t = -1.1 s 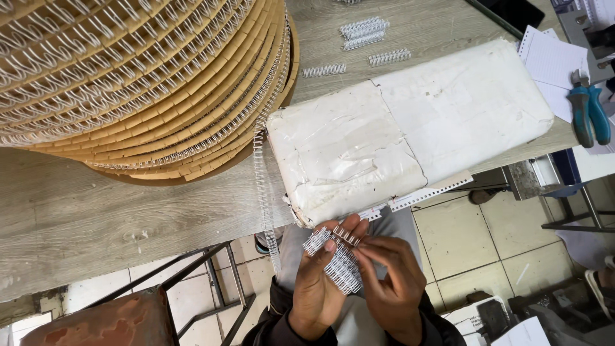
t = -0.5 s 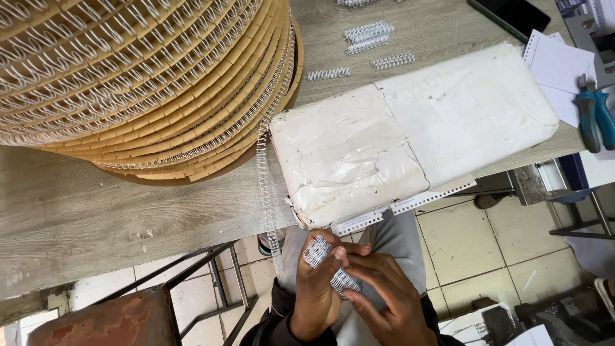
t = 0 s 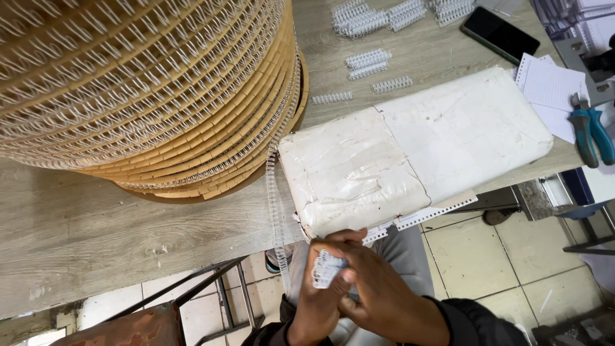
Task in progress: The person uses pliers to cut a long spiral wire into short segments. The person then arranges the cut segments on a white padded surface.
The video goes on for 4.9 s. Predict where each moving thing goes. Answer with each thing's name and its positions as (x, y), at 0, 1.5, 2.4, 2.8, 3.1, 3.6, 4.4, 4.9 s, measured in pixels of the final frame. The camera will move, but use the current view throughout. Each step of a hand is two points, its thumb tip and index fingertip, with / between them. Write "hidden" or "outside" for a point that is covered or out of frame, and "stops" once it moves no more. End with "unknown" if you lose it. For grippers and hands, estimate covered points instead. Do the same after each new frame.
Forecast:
bundle of white wire coil segments: (328, 268) (303, 202) (329, 132) (376, 41) (386, 50) (385, 43) (375, 43) (375, 43)
short white wire coil segment: (332, 97) (383, 82) hidden hidden hidden hidden hidden hidden
left hand: (355, 274)/(346, 258) (301, 184)/(297, 186) (339, 108)/(322, 103) (374, 48)/(373, 38) (393, 77)/(380, 39) (383, 66)/(377, 30) (362, 33)/(347, 7) (393, 18)/outside
right hand: (343, 284)/(333, 241) (389, 89)/(382, 74) (363, 154)/(362, 126) (433, 116)/(437, 113) (436, 115)/(438, 113) (441, 117)/(441, 116) (440, 119)/(438, 120) (443, 119)/(443, 113)

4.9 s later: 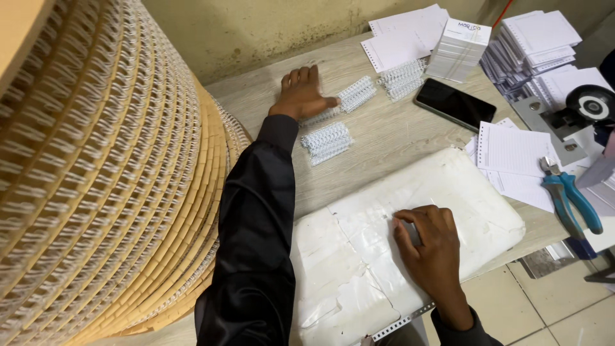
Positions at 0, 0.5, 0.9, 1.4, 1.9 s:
left hand: (341, 107)/(319, 73) (382, 101)/(364, 84) (407, 97)/(401, 65) (406, 104)/(394, 74) (364, 107)/(355, 85)

